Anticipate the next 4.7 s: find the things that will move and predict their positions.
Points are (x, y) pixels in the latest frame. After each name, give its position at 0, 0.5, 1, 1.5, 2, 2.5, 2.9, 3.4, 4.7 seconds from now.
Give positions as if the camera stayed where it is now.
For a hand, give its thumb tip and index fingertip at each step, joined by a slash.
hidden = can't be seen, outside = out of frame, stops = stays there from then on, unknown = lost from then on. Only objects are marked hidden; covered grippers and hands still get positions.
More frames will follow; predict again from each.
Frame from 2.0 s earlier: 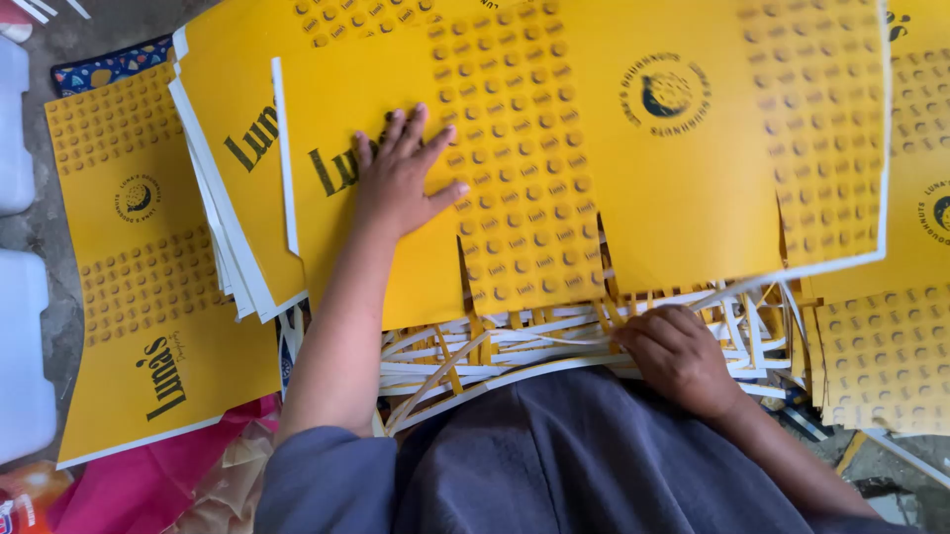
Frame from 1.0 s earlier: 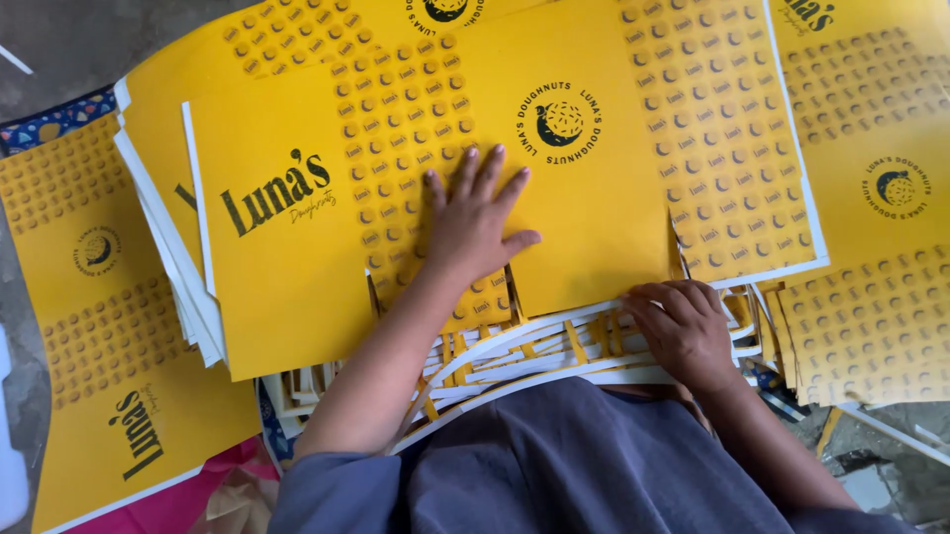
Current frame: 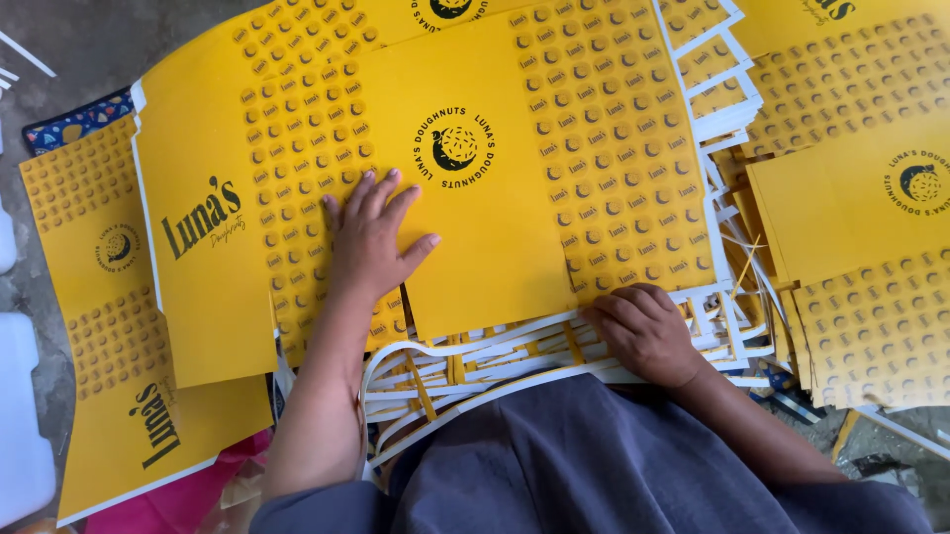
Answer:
white paper trim strip: (572, 316) (610, 338) (646, 318) (665, 332) (691, 343) (702, 311) (694, 290) (704, 235) (767, 96)
left hand: (436, 236)/(416, 192) (430, 241)/(412, 193) (421, 250)/(405, 201) (424, 247)/(405, 202) (423, 254)/(412, 205) (422, 255)/(410, 208) (422, 254)/(411, 206) (419, 252)/(411, 204) (417, 243)/(409, 197)
right hand: (593, 322)/(591, 317) (642, 344)/(639, 331) (779, 294)/(717, 315) (739, 294)/(709, 321) (762, 308)/(743, 328) (686, 239)/(698, 232) (687, 237)/(691, 238) (699, 165)/(692, 179) (764, 105)/(770, 100)

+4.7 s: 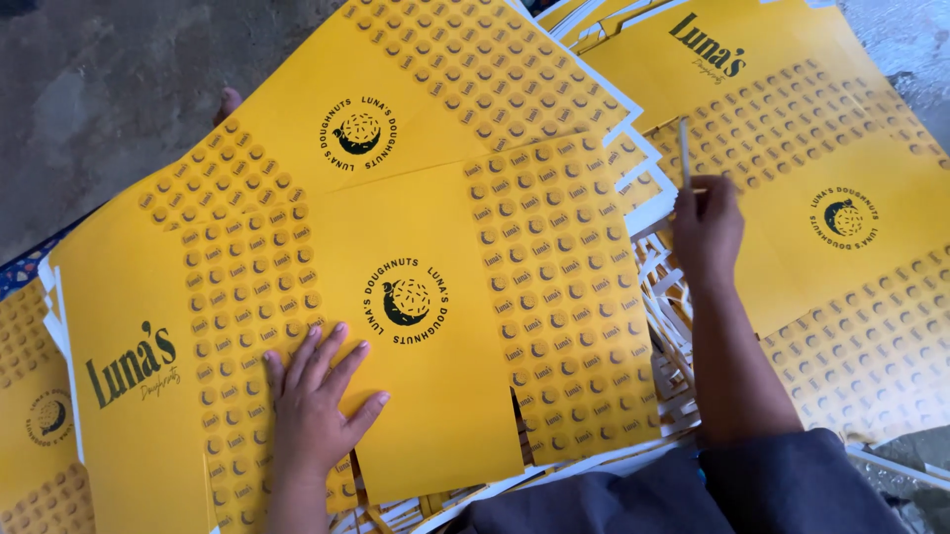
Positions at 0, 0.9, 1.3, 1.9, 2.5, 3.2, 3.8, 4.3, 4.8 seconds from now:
yellow Luna's doughnut box sheet: (364, 334) (680, 189) (820, 218) (815, 205) hidden hidden hidden hidden hidden
yellow Luna's doughnut box sheet: (324, 163) (324, 163) (324, 163) (324, 163) (324, 163) (339, 187) (409, 187) (425, 175) (372, 145)
white paper trim strip: hidden hidden hidden hidden hidden (307, 464) (426, 484) (436, 485) (474, 413)
left hand: (382, 393)/(365, 348) (489, 378)/(487, 324) (497, 366)/(493, 306) (471, 429)/(458, 369) (327, 510)/(306, 489) (248, 529)/(242, 504) (415, 529)/(414, 515) (293, 474)/(244, 445) (392, 525)/(386, 469)
right hand: (686, 194)/(690, 187) (923, 346)/(922, 342) (928, 405)/(936, 413) (787, 329)/(822, 306) (465, 315)/(441, 275) (416, 365)/(376, 328) (377, 365)/(349, 320) (380, 373)/(343, 321) (361, 289)/(345, 250)

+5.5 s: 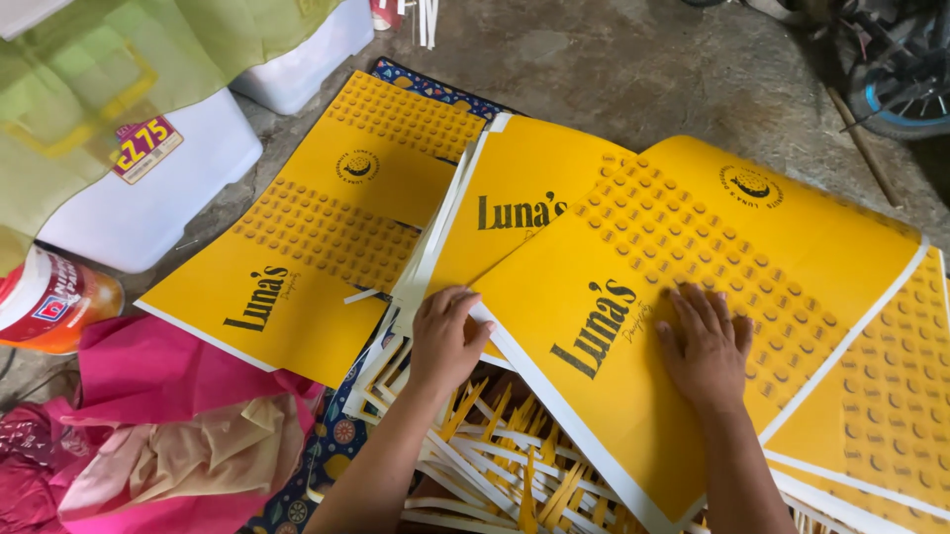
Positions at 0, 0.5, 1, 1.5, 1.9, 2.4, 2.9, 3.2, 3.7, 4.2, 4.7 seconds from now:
yellow Luna's doughnut box sheet: (727, 260) (702, 257) (701, 256) (698, 258) (698, 258) (718, 271) (723, 271) (740, 281) (750, 275) (787, 300) (794, 315)
white paper trim strip: (594, 452) (581, 463) (580, 461) (571, 461) (572, 463) (570, 451) (584, 461) (589, 474) (613, 507) (554, 465) (549, 438)
left hand: (493, 324)/(477, 298) (495, 366)/(477, 331) (476, 367)/(472, 393) (478, 377)/(487, 389) (475, 382)/(476, 412) (458, 392)/(477, 384) (546, 418)/(540, 407) (534, 430)/(523, 398) (562, 435)/(557, 430) (546, 407)/(544, 403) (536, 417)/(531, 394)
right hand: (655, 325)/(671, 295) (628, 359)/(645, 310) (602, 353)/(608, 308) (598, 349)/(606, 306) (597, 347)/(608, 305) (607, 334)/(622, 297) (608, 329)/(623, 294) (614, 320)/(628, 292) (695, 369)/(694, 330) (671, 358)/(695, 320) (676, 345)/(707, 317)

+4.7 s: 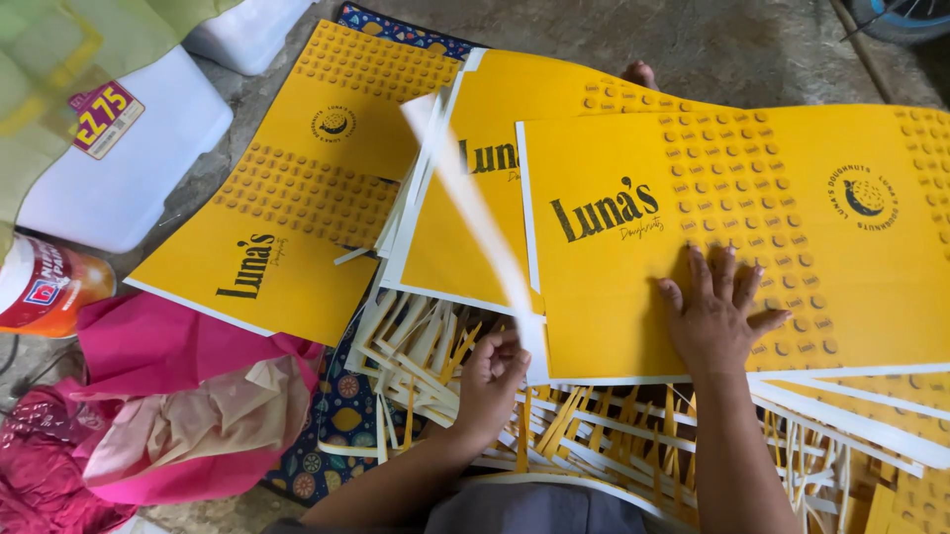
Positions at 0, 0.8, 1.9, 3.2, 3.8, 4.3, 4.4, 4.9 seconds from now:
yellow Luna's doughnut box sheet: (787, 237) (805, 249) (791, 276) (804, 320) stops
white paper trim strip: (540, 377) (542, 378) (604, 378) (654, 414) (655, 416) (654, 423) stops
left hand: (526, 358)/(521, 337) (540, 374)/(532, 370) (636, 322)/(641, 285) (623, 328)/(634, 299) (620, 331)/(630, 300) (618, 330)/(630, 300) (616, 330)/(629, 300) (612, 330)/(622, 299)
right hand: (664, 275)/(697, 246) (660, 277)/(698, 247) (586, 370)/(569, 381) (678, 400)/(657, 425) (740, 417)/(712, 444) (726, 428)/(694, 448) (759, 438)/(730, 449) (765, 451)/(744, 463)

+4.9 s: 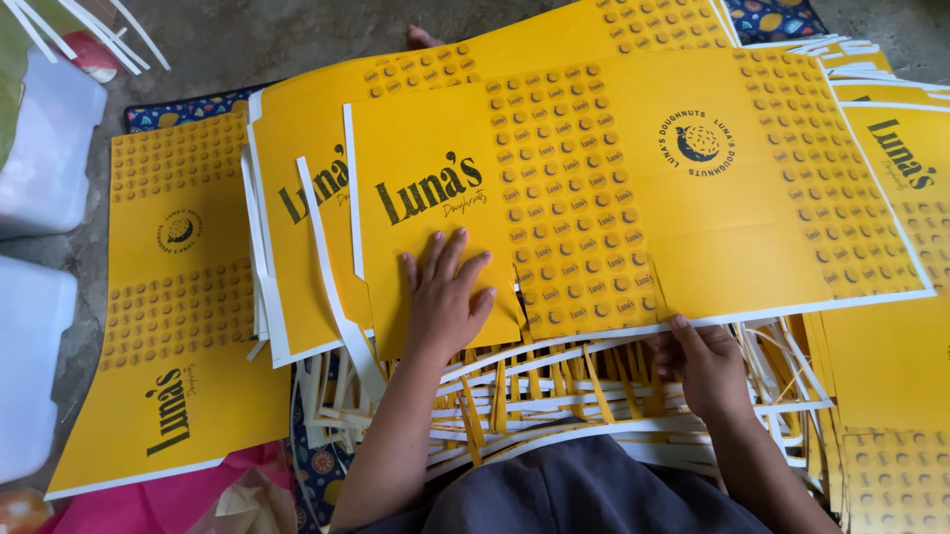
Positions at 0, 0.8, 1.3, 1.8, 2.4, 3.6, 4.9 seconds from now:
yellow Luna's doughnut box sheet: (635, 193) (610, 199) (594, 206) (533, 214) (504, 219) (445, 217) (443, 219)
white paper trim strip: (579, 346) (576, 346) (556, 355) (523, 367) (520, 366) (524, 378) (520, 405)
left hand: (491, 288)/(487, 256) (469, 291)/(467, 255) (533, 297)/(531, 254) (561, 317)/(545, 271) (542, 320)/(532, 280) (557, 326)/(544, 282) (550, 325)/(542, 288)
right hand: (673, 314)/(664, 333) (712, 307)/(706, 321) (687, 329)/(676, 345) (645, 341)/(640, 360) (644, 350)/(630, 379) (653, 367)/(636, 389) (667, 358)/(646, 375)

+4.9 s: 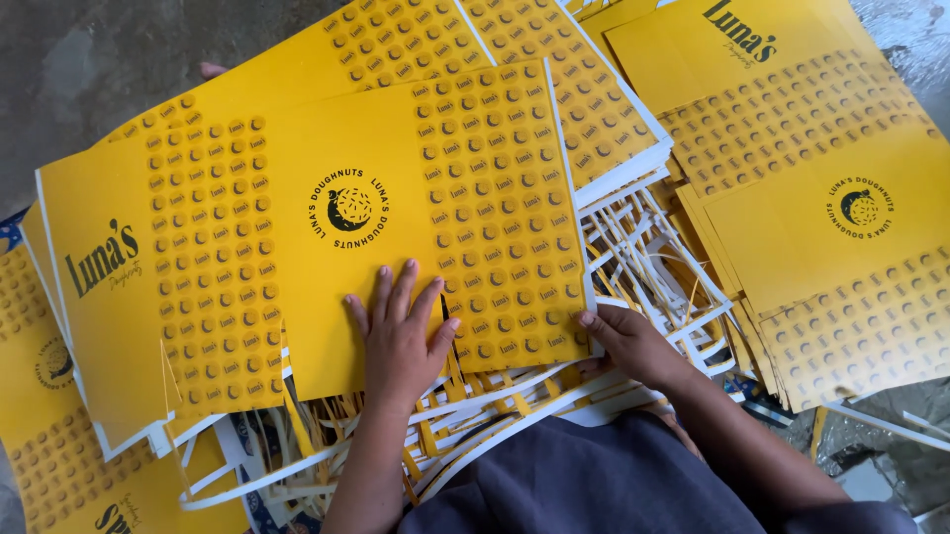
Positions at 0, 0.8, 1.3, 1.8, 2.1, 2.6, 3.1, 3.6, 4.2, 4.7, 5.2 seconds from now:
yellow Luna's doughnut box sheet: (304, 252) (308, 250) (307, 249) (305, 254) (312, 244) (316, 243) stops
white paper trim strip: (453, 405) (460, 401) (464, 405) (456, 412) (467, 422) (458, 441) (464, 440) (467, 442) (463, 441) (456, 451) (460, 448)
left hand: (457, 316)/(440, 281) (455, 317)/(438, 282) (454, 318)/(441, 285) (449, 319)/(439, 287) (448, 318)/(437, 290) (447, 320)/(436, 294) (445, 320)/(435, 293) stops
right hand: (577, 309)/(566, 330) (578, 280)/(572, 290) (588, 286)/(586, 300) (565, 252)/(563, 264) (576, 283)/(579, 297) (564, 251)/(565, 260) (573, 255)/(572, 263) (592, 238)/(589, 239) (603, 210)/(602, 217) (630, 196)/(619, 210) (656, 218)/(669, 199)

